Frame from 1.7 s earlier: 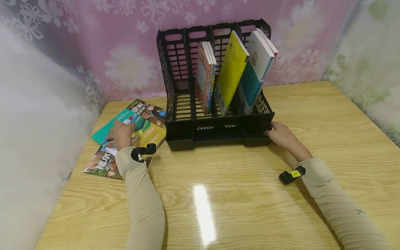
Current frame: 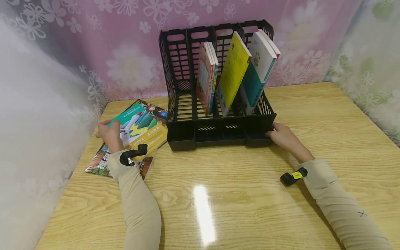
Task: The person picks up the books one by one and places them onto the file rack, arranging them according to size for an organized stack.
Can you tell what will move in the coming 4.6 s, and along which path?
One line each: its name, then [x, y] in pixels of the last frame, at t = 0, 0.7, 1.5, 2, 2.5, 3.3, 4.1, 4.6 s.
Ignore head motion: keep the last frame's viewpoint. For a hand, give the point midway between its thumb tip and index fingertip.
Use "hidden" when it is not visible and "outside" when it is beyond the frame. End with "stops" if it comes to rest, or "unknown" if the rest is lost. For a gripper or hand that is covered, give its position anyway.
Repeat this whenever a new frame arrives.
teal and yellow book: [135, 129] [141, 124] [139, 116] [114, 92] [113, 83] [155, 65] [200, 73] [204, 71]
left hand: [119, 121] [123, 124] [129, 116] [107, 102] [121, 95] [163, 78] [205, 85] [209, 87]

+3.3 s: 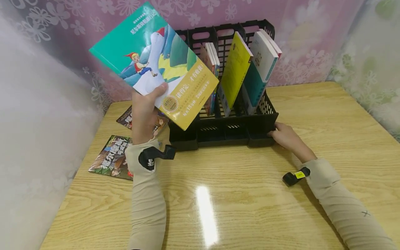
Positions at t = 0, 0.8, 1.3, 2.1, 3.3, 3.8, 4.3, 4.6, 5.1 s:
teal and yellow book: [156, 65] [202, 73] [205, 71] [211, 66] [220, 59] [231, 57] [239, 61] [237, 70] [236, 68]
left hand: [165, 78] [206, 85] [210, 87] [216, 81] [226, 68] [235, 68] [240, 76] [242, 85] [240, 91]

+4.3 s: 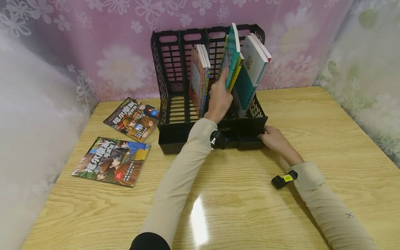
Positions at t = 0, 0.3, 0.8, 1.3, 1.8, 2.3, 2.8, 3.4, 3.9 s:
teal and yellow book: [230, 64] [228, 73] [227, 71] [228, 71] [228, 71] [228, 70] [225, 74] stops
left hand: [231, 78] [233, 87] [231, 94] [231, 92] [229, 94] [231, 99] [232, 98] [178, 94] [100, 133]

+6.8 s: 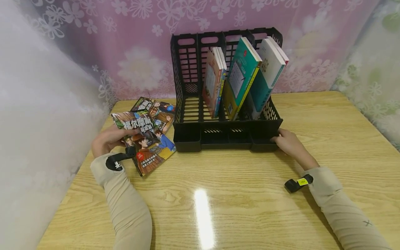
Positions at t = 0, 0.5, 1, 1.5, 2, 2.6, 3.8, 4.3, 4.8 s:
comic book with red badge: [144, 140] [146, 136] [144, 129] [144, 115] [149, 99] [158, 83] [182, 84] [183, 84] [178, 83]
left hand: [143, 135] [145, 133] [145, 124] [145, 105] [148, 98] [161, 85] [184, 88] stops

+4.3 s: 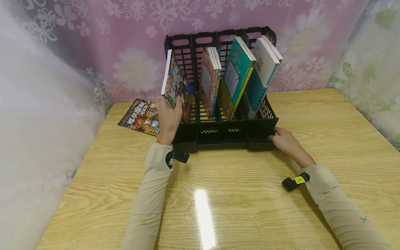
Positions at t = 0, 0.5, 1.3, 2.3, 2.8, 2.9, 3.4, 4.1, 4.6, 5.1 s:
comic book with red badge: [177, 85] [171, 84] [187, 90] [191, 87] [189, 87] [189, 87] [186, 80] [192, 84] stops
left hand: [182, 90] [179, 90] [193, 99] [199, 104] [194, 102] [191, 102] [186, 100] [197, 111] [195, 114] [192, 109]

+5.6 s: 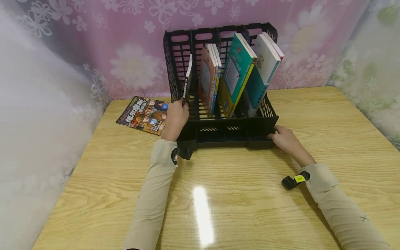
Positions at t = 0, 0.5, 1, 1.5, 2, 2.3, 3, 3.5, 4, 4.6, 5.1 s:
comic book with red badge: [188, 81] [188, 75] [191, 72] stops
comic book with blue badge: [144, 115] [144, 115] [144, 115] [144, 115] [144, 115] [144, 115] [144, 116] [143, 117] [140, 116] [140, 119] [136, 120]
left hand: [191, 107] [194, 103] [198, 99] [192, 95] [135, 104] [138, 117] [140, 121] [135, 121] [130, 123] [138, 125] [129, 125]

